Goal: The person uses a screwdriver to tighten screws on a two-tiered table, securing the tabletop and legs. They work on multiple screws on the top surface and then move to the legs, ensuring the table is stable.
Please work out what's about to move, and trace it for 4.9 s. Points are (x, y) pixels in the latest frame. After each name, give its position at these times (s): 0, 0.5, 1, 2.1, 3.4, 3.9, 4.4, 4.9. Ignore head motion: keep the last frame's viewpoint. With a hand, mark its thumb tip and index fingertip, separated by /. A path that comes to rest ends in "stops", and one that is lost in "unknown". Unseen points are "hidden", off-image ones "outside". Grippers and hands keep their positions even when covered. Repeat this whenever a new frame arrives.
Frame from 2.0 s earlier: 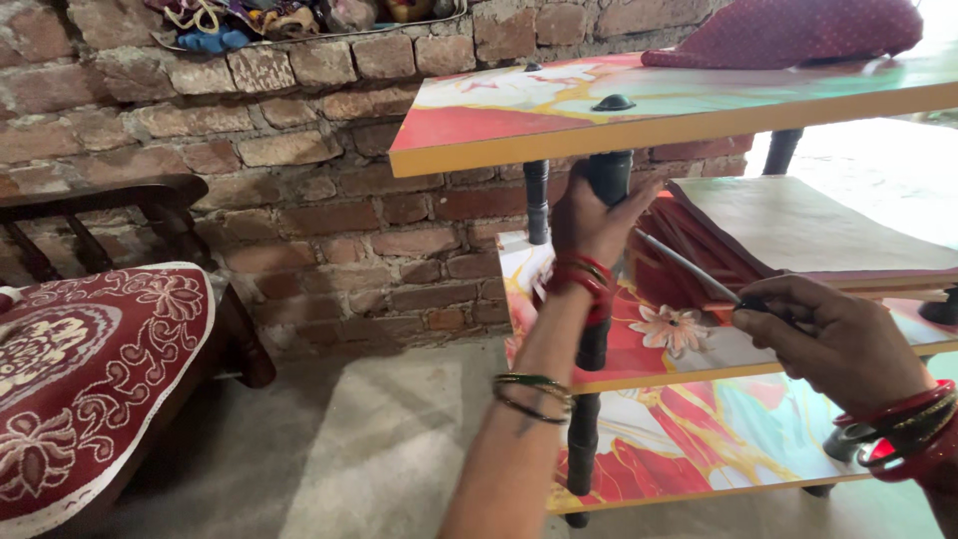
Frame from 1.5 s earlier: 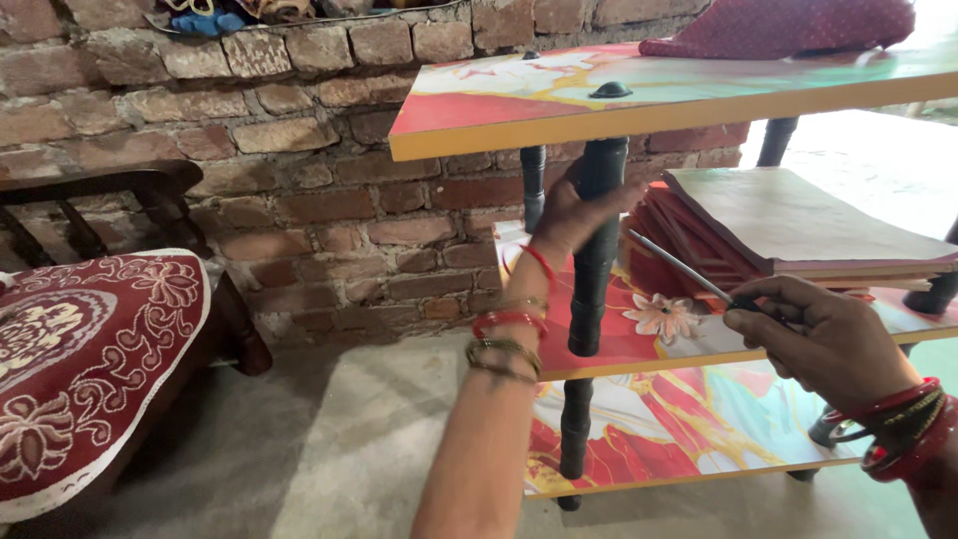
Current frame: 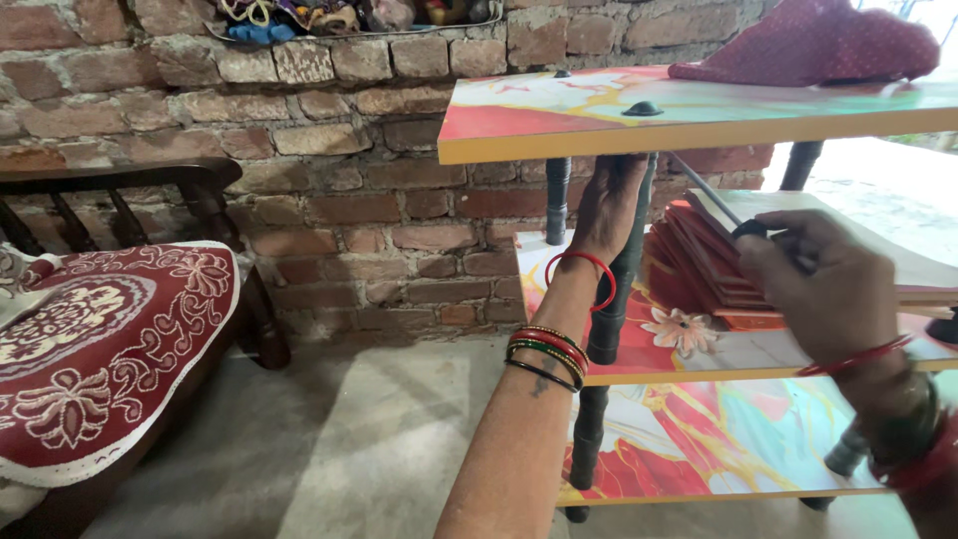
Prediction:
black-handled screwdriver: (742, 228) (739, 238) (774, 250) (803, 289) (590, 313) (553, 326) (553, 337) (543, 333)
left hand: (639, 152)/(643, 144) (654, 173)/(618, 155) (656, 195)/(610, 177) (653, 212)/(607, 172) (585, 294)/(610, 309) (556, 311)/(570, 339) (560, 325)/(566, 358) (550, 317)/(556, 352)
right hand: (749, 241)/(761, 223) (743, 257)/(760, 230) (775, 272)/(796, 246) (804, 307)/(825, 276) (663, 314)/(673, 290) (588, 230)/(597, 222) (605, 207)/(595, 189) (584, 188)/(599, 193)

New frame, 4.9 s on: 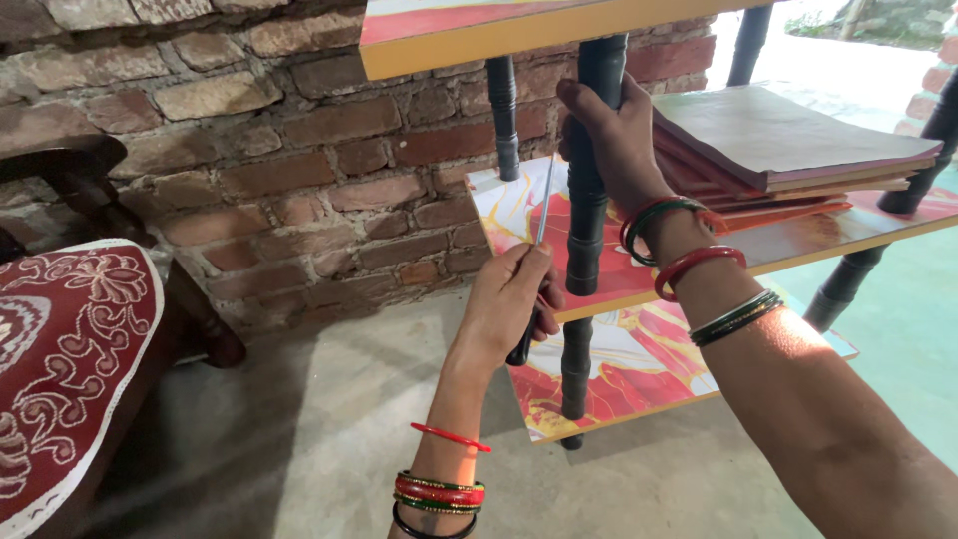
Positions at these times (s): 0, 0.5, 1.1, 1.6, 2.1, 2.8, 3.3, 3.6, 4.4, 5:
black-handled screwdriver: (534, 264) (528, 262) (530, 255) (530, 260) (534, 259) (533, 254) (534, 255) (534, 256) (549, 269) (549, 277)
left hand: (540, 245)/(550, 282) (533, 244)/(543, 278) (533, 240)/(544, 274) (536, 245)/(544, 277) (538, 245)/(548, 280) (538, 244)/(550, 276) (538, 244)/(549, 277) (540, 242)/(550, 276) (552, 256)/(563, 290) (554, 259)/(564, 285)
right hand: (562, 88)/(576, 95) (572, 118)/(585, 103) (583, 91)/(577, 93) (574, 69)/(586, 75) (581, 63)/(578, 66) (582, 54)/(579, 63) (585, 105)/(576, 99) (574, 106)/(582, 121) (577, 142)/(568, 125) (554, 164)/(556, 155)

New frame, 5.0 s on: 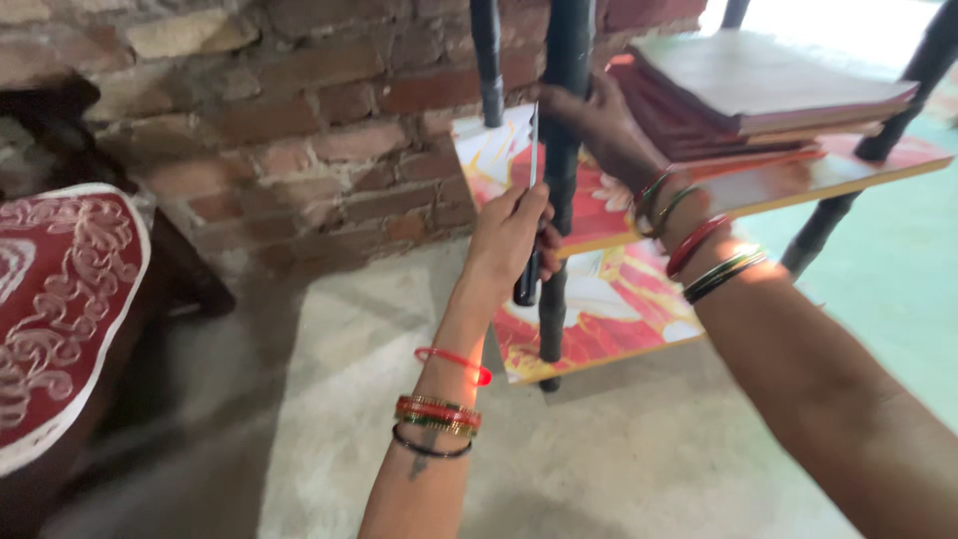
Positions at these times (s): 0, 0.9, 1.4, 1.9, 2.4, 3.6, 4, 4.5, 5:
black-handled screwdriver: (531, 205) (789, 179) outside outside outside outside outside outside outside
left hand: (537, 187)/(546, 213) (788, 122)/(797, 139) outside outside outside outside outside outside outside
right hand: (541, 95)/(545, 88) (870, 135)/(848, 120) outside outside outside outside outside outside outside

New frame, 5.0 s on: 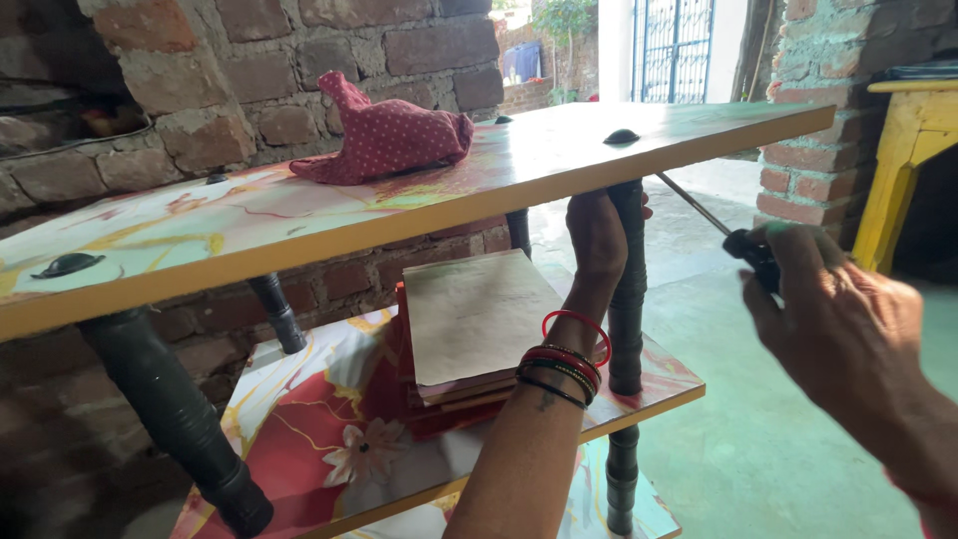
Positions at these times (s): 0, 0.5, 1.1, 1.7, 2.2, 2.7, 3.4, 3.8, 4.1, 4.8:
black-handled screwdriver: (733, 240) (756, 222) (748, 235) (757, 230) (781, 227) (783, 212) (689, 208) (749, 252) (726, 254) (721, 256)
left hand: (588, 171)/(630, 175) (593, 166)/(632, 177) (597, 169)/(636, 178) (599, 174)/(633, 177) (601, 180)/(632, 179) (604, 171)/(636, 169) (625, 176)/(646, 179) (623, 176)/(645, 184) (630, 176)/(648, 186) (638, 177)/(645, 188)
right hand: (747, 278)/(773, 246) (756, 252)/(781, 218) (757, 276)/(770, 245) (766, 264)/(802, 225) (776, 240)/(802, 241) (804, 239)/(820, 228) (694, 221)/(712, 211) (763, 277)/(780, 249) (733, 280)/(749, 255) (717, 284)/(745, 260)

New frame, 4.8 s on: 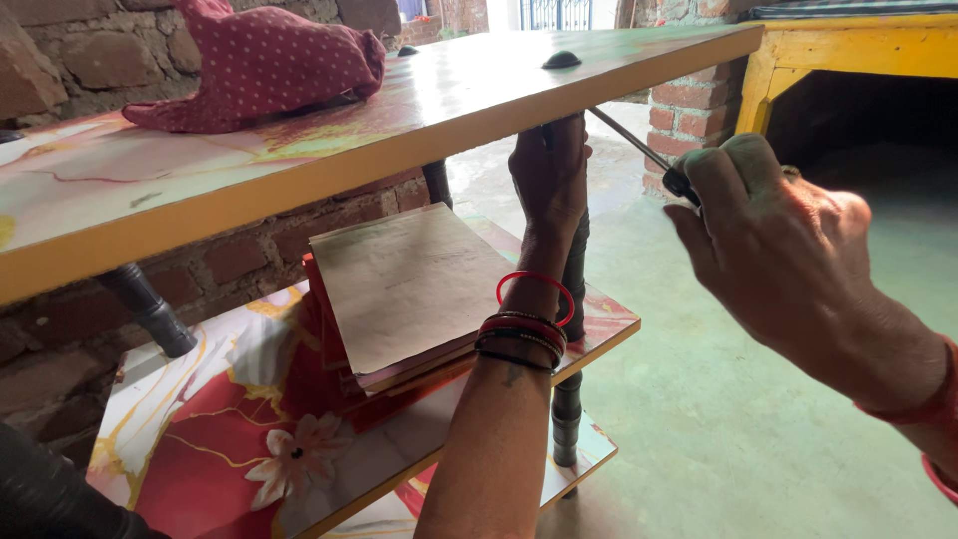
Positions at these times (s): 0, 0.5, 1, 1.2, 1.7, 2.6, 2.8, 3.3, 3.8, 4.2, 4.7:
black-handled screwdriver: (674, 177) (691, 161) (674, 179) (671, 186) (667, 167) (718, 181) (790, 233) (782, 241) (781, 255) (707, 277) (553, 299)
left hand: (570, 100)/(574, 115) (567, 100)/(569, 107) (566, 103)/(568, 105) (569, 120)/(567, 99) (573, 119)/(563, 103) (553, 110)/(580, 119) (582, 132)/(583, 139) (617, 126)/(590, 133) (607, 154)/(572, 169) (694, 281)/(685, 273) (539, 265)/(564, 293)
right hand: (671, 208)/(699, 179) (691, 171)/(693, 149) (680, 210)/(689, 174) (666, 201)/(669, 169) (661, 181)/(668, 180) (725, 208)/(737, 198) (806, 241)/(801, 233) (788, 267)/(791, 242) (783, 276)/(793, 251) (724, 297)/(724, 272) (564, 213)/(549, 169)

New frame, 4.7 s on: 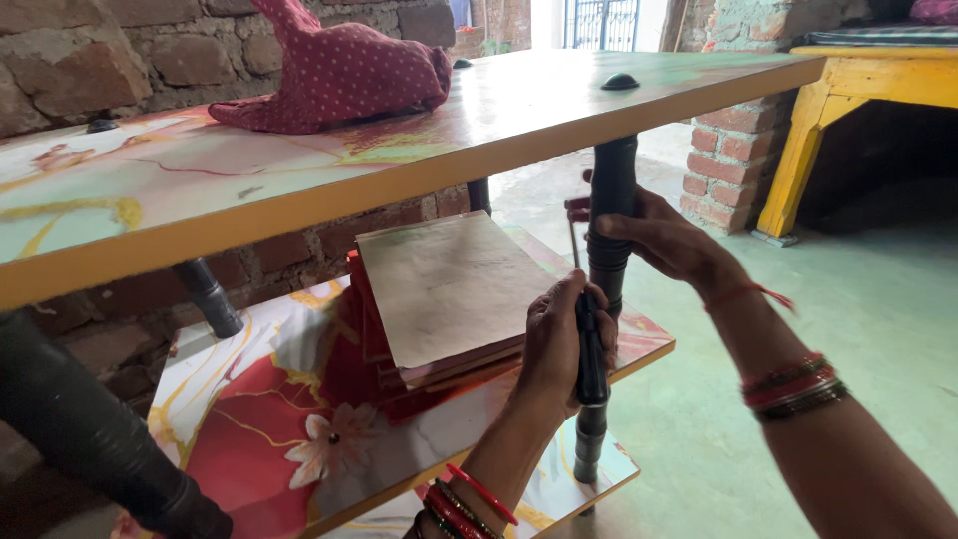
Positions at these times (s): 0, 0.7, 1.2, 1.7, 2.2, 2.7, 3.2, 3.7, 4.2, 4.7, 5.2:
black-handled screwdriver: (584, 304) (565, 292) (563, 292) (549, 284) (545, 276) (559, 276) (562, 280) (554, 278) (556, 285) (556, 288) (594, 286)
left hand: (574, 270)/(596, 299) (560, 263)/(578, 300) (555, 258)/(576, 294) (537, 253)/(562, 284) (537, 248)/(561, 278) (550, 250)/(573, 278) (551, 249)/(574, 278) (546, 251)/(571, 279) (547, 254)/(566, 284) (550, 262)/(571, 292) (585, 259)/(602, 273)
right hand: (601, 222)/(589, 180) (584, 193)/(586, 181) (598, 170)/(577, 151) (582, 179)/(593, 155) (587, 177)/(591, 165) (588, 172)/(569, 153) (591, 181)/(588, 156) (584, 176)/(595, 166) (597, 223)/(588, 228) (605, 233)/(609, 218) (646, 292)/(634, 288)

